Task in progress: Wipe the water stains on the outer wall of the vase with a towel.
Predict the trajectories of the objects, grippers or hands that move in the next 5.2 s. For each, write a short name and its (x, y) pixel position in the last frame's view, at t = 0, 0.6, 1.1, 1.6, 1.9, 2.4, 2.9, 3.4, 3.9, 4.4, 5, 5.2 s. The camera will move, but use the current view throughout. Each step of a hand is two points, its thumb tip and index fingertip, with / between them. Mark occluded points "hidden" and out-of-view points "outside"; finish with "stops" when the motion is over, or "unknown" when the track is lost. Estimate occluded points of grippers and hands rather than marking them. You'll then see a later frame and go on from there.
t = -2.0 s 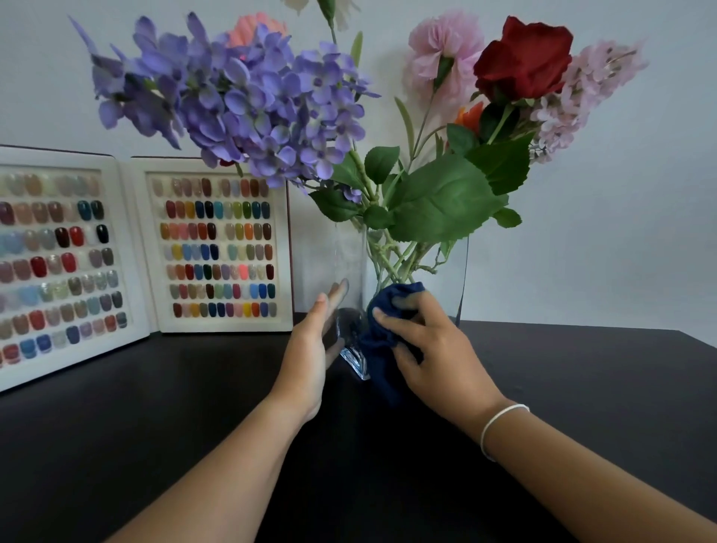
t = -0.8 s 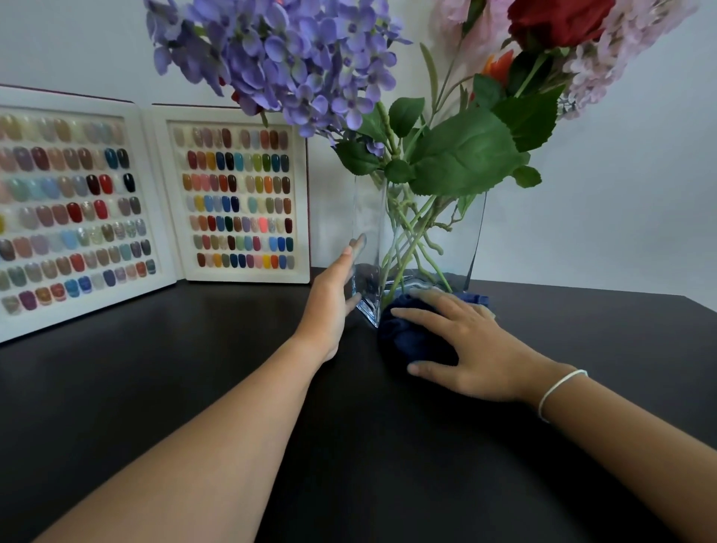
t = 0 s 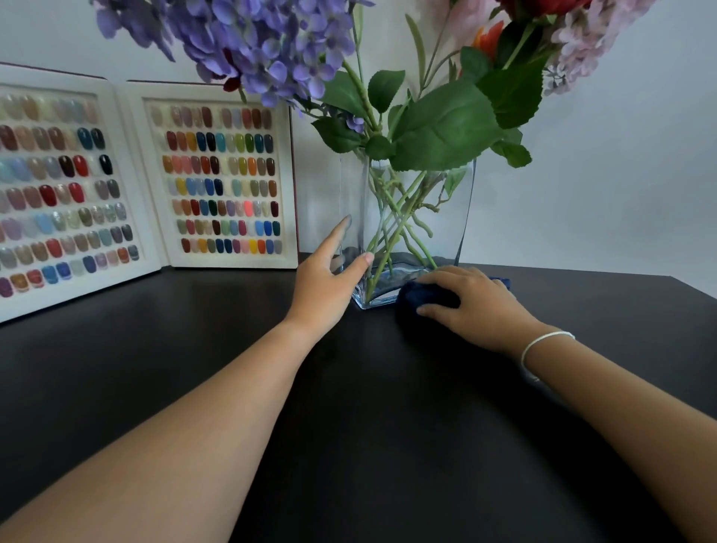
dark blue towel: (435, 298) (462, 291) (412, 300) (437, 298) (447, 267) (456, 278) (461, 272) (472, 223) (420, 299) (392, 306) (415, 304) (430, 300)
right hand: (415, 304)/(411, 274) (450, 295)/(448, 266) (414, 308)/(389, 275) (450, 302)/(416, 280) (456, 274)/(429, 248) (468, 282)/(438, 259) (474, 284)/(448, 259) (487, 235)/(464, 204) (436, 307)/(400, 285) (399, 312)/(368, 284) (424, 305)/(393, 278) (439, 302)/(409, 276)

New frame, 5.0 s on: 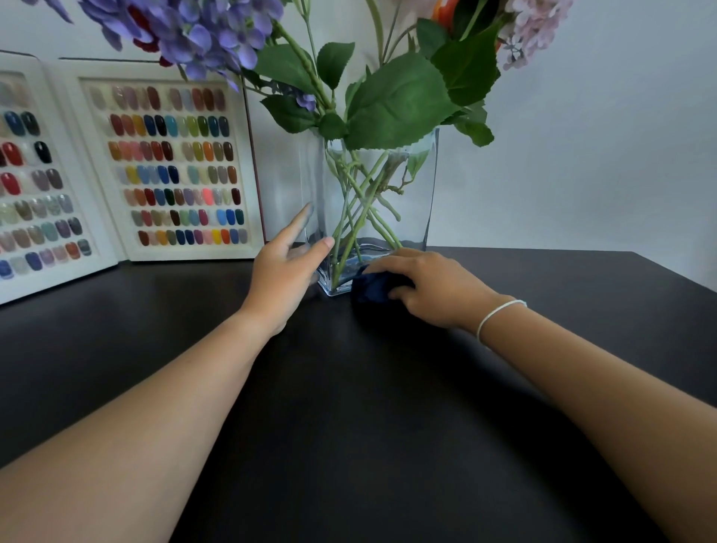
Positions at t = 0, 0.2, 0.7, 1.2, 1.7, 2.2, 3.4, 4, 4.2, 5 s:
dark blue towel: (381, 289) (397, 284) (431, 274) (487, 271) (514, 276) (514, 276) (514, 276) (456, 262) (420, 257) (323, 276)
left hand: (331, 239)/(313, 198) (330, 239)/(312, 198) (330, 239)/(312, 198) (339, 248)/(310, 195) (326, 244)/(309, 197) (321, 230)/(309, 195) (317, 241)/(314, 197) (284, 288)/(291, 274) (270, 295)/(274, 278) (270, 292)/(275, 277)
right hand: (391, 289)/(360, 264) (406, 286)/(376, 260) (436, 275)/(413, 251) (458, 253)/(454, 219) (416, 241)/(427, 191) (422, 250)/(422, 198) (424, 256)/(429, 196) (459, 276)/(456, 244) (421, 268)/(420, 229) (321, 277)/(329, 256)

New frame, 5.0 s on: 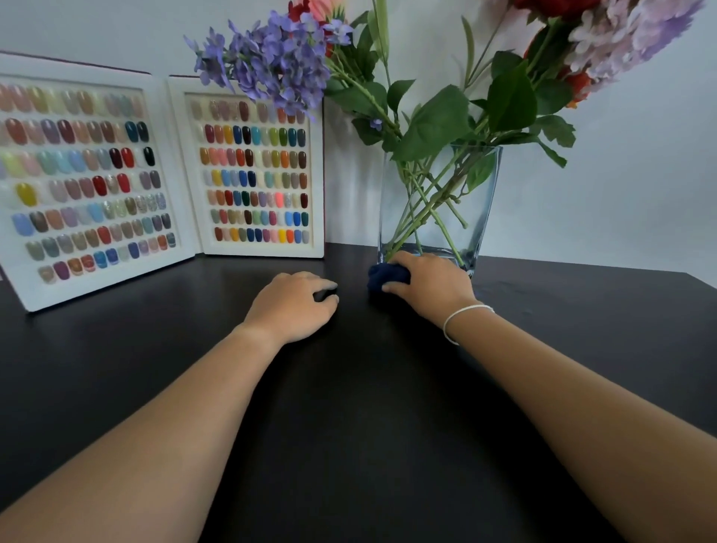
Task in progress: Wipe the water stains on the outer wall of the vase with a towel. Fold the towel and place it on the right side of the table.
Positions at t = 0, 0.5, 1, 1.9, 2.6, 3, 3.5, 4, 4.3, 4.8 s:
dark blue towel: (390, 280) (463, 281) (399, 283) (527, 293) outside hidden hidden hidden hidden hidden
left hand: (337, 291)/(338, 277) (335, 293)/(338, 280) (325, 288)/(338, 277) (330, 290)/(349, 272) (627, 376)/(639, 367) outside unknown
right hand: (382, 280)/(389, 261) (460, 286)/(462, 265) (396, 283)/(395, 264) (517, 300)/(519, 281) (649, 456)/outside outside outside outside outside unknown

